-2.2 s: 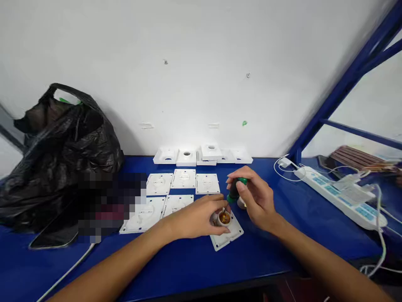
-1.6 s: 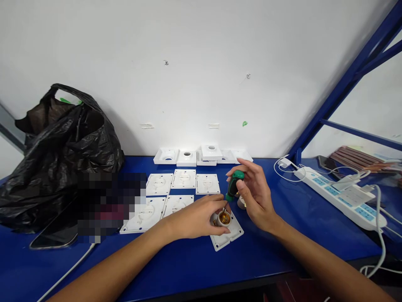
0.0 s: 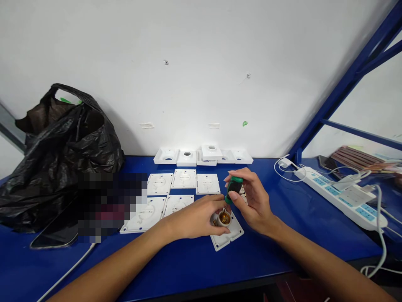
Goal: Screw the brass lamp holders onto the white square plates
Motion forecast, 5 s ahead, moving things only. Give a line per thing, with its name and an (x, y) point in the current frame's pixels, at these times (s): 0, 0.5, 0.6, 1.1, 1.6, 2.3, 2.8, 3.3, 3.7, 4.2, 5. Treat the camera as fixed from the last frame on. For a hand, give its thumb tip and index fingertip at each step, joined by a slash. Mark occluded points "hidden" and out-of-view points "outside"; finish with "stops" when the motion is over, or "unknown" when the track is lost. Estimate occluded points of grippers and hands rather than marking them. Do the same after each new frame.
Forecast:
right hand: (230, 194)/(229, 175) (234, 189)/(226, 171) (230, 195)/(226, 174) (233, 188)/(224, 169) (228, 192)/(225, 172) (231, 193)/(227, 175) (231, 190)/(228, 175) (231, 190)/(227, 176) (231, 190)/(228, 175) (231, 190)/(228, 176) (232, 183)/(223, 169)

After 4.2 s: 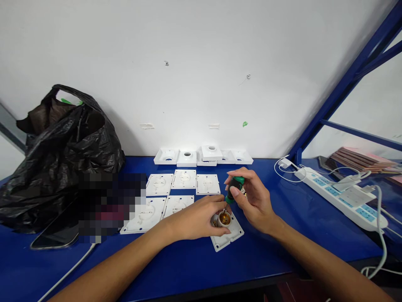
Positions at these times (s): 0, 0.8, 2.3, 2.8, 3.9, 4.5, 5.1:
left hand: (232, 236)/(230, 220) (233, 236)/(229, 221) (230, 235)/(228, 219) (232, 234)/(227, 218) (230, 229)/(229, 210) (233, 228)/(223, 215) (232, 229)/(227, 213)
right hand: (231, 190)/(228, 176) (232, 184)/(223, 169) (234, 182)/(227, 166) (238, 179)/(230, 165) (233, 190)/(226, 178) (236, 178)/(231, 169) (235, 182)/(233, 173)

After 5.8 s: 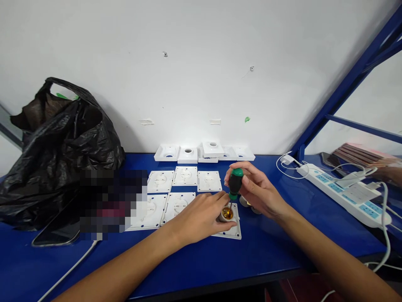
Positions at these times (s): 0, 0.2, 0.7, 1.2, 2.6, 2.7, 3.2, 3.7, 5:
green and black screwdriver: (235, 186) (235, 186) (258, 162) (253, 164) (263, 160) (262, 160) (258, 161) (255, 162) (257, 165)
brass and ceramic lamp holder: (226, 215) (226, 215) (227, 204) (254, 220) (233, 191) (235, 194) stops
white square plate: (227, 223) (227, 223) (227, 223) (227, 223) (227, 223) (227, 223) (227, 223) (221, 216) (217, 210)
left hand: (234, 224)/(229, 209) (234, 224)/(229, 208) (237, 214)/(229, 201) (257, 234)/(257, 221) (236, 198)/(237, 190) (234, 198)/(235, 190) (233, 200)/(233, 185) (225, 205)/(226, 199) (223, 197)/(225, 199)
right hand: (240, 179)/(231, 169) (242, 178)/(233, 169) (265, 148)/(261, 142) (257, 150)/(256, 146) (269, 144)/(265, 142) (267, 145)/(265, 143) (263, 146)/(261, 143) (259, 149)/(258, 146) (259, 148)/(259, 147)

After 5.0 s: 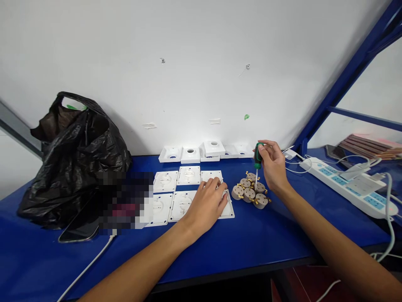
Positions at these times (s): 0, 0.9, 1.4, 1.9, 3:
green and black screwdriver: (258, 161) (255, 166) (259, 166) hidden (254, 171)
left hand: (225, 193)/(227, 195) (216, 180)/(211, 184) (218, 183)/(215, 183) (218, 183)/(216, 184) (220, 187)/(221, 189)
right hand: (259, 145)/(259, 143) (252, 149)/(253, 149) (253, 148)/(253, 151) unknown

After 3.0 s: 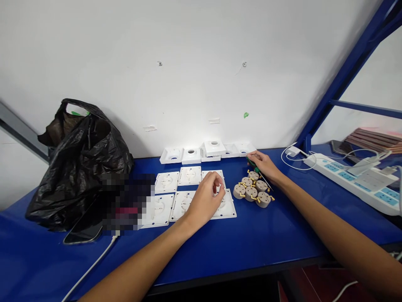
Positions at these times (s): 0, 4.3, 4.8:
left hand: (221, 187)/(222, 188) (268, 211)/(273, 210) (259, 196)/(254, 188)

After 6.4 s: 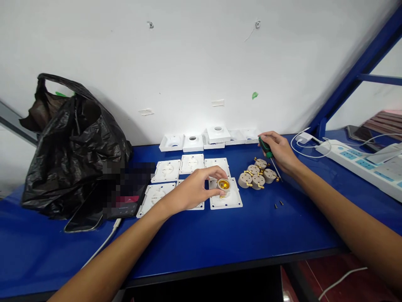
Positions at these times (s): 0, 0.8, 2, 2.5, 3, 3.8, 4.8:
green and black screwdriver: (268, 154) (275, 150) (269, 154) (260, 157) (252, 165) (267, 164) (260, 169)
brass and ceramic lamp holder: (223, 185) (225, 188) (228, 197) stops
small metal screw: (275, 206) (275, 206) (275, 206) (275, 206) (275, 206) (275, 206) (250, 196)
left hand: (228, 194)/(229, 183) (230, 197)/(230, 184) (240, 205)/(225, 194) (238, 201)/(231, 195) (237, 201)/(231, 194) (234, 207)/(229, 196) (234, 206)/(228, 196)
right hand: (258, 136)/(260, 138) (265, 130)/(266, 132) (262, 133)/(260, 134) (256, 142)/(262, 136) (244, 164)/(252, 152) (254, 157)/(257, 147) (249, 170)/(248, 162)

